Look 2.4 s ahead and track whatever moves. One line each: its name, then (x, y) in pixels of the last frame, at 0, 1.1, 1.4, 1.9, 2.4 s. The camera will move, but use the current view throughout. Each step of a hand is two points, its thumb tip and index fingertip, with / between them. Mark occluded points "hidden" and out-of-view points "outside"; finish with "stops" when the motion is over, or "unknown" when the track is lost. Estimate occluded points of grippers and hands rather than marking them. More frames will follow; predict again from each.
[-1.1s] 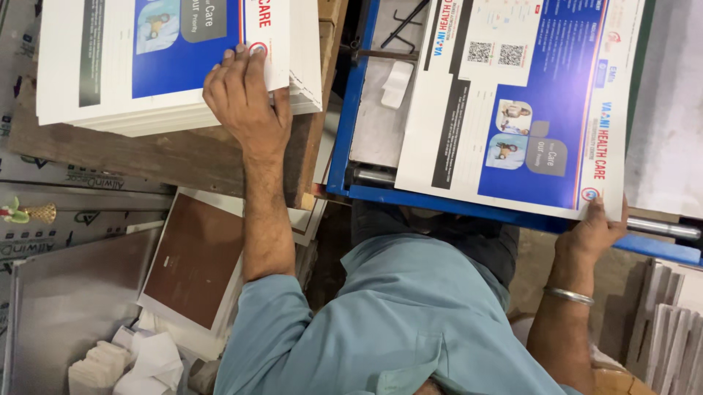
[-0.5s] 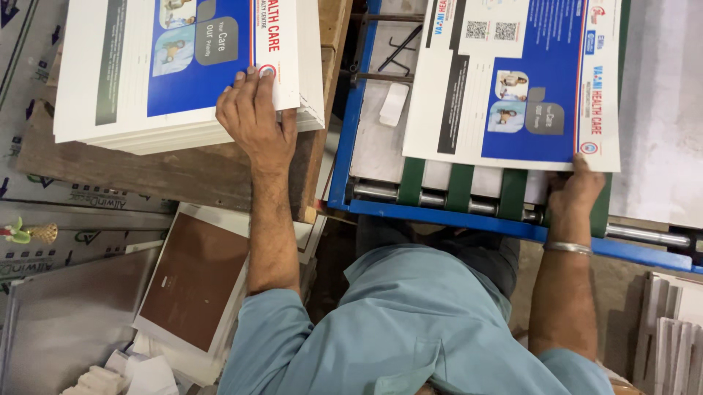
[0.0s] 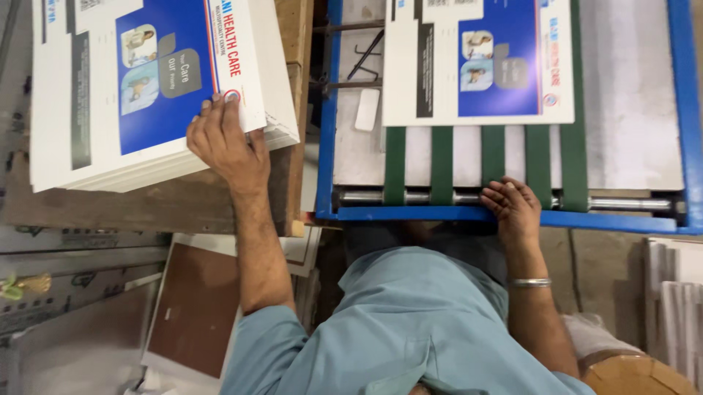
white and blue printed health care sheet: (145, 68) (145, 100) (155, 86) (397, 78) (493, 86)
left hand: (257, 123)/(230, 98) (240, 134)/(226, 113) (256, 129)/(244, 97) (351, 179)/(324, 141) (247, 122)/(222, 99)
right hand: (511, 183)/(505, 178) (499, 189)/(493, 182) (455, 167)/(442, 153) (520, 113)/(519, 99) (589, 155)/(597, 142)

